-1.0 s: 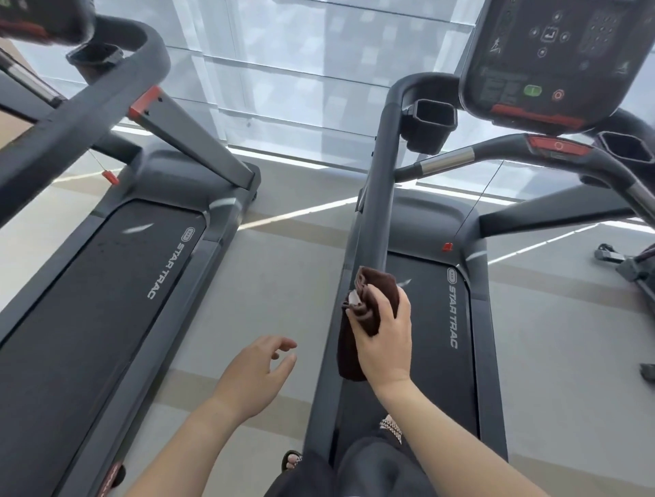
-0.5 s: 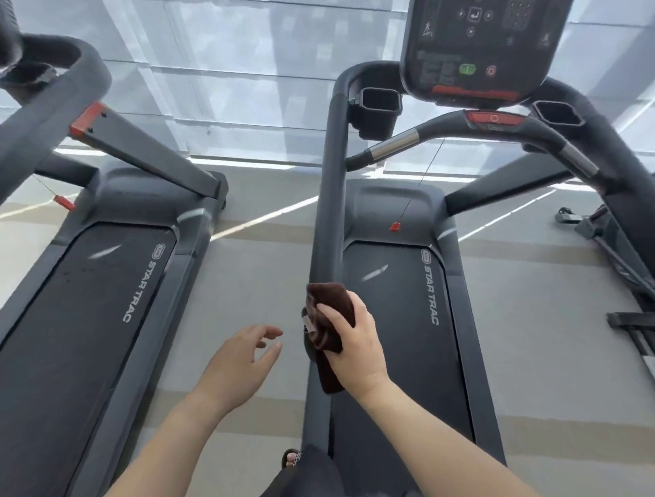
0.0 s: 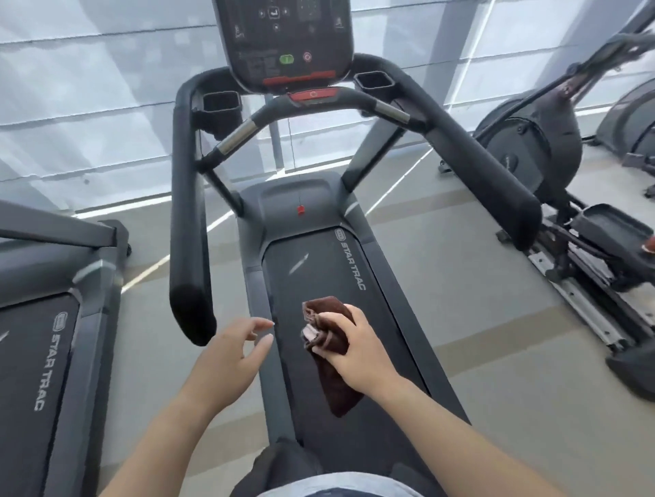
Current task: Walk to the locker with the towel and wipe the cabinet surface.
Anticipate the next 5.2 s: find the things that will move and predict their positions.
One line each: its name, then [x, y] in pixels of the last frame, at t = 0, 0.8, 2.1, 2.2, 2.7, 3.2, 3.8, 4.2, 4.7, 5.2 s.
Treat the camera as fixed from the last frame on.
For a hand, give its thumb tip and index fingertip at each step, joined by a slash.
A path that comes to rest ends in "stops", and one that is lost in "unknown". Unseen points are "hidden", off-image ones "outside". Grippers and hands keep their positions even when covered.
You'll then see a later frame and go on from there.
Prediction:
dark brown towel: [332, 350] outside hidden hidden hidden hidden hidden hidden hidden hidden
left hand: [271, 333]/[276, 322] outside unknown
right hand: [313, 347]/[317, 318] outside unknown

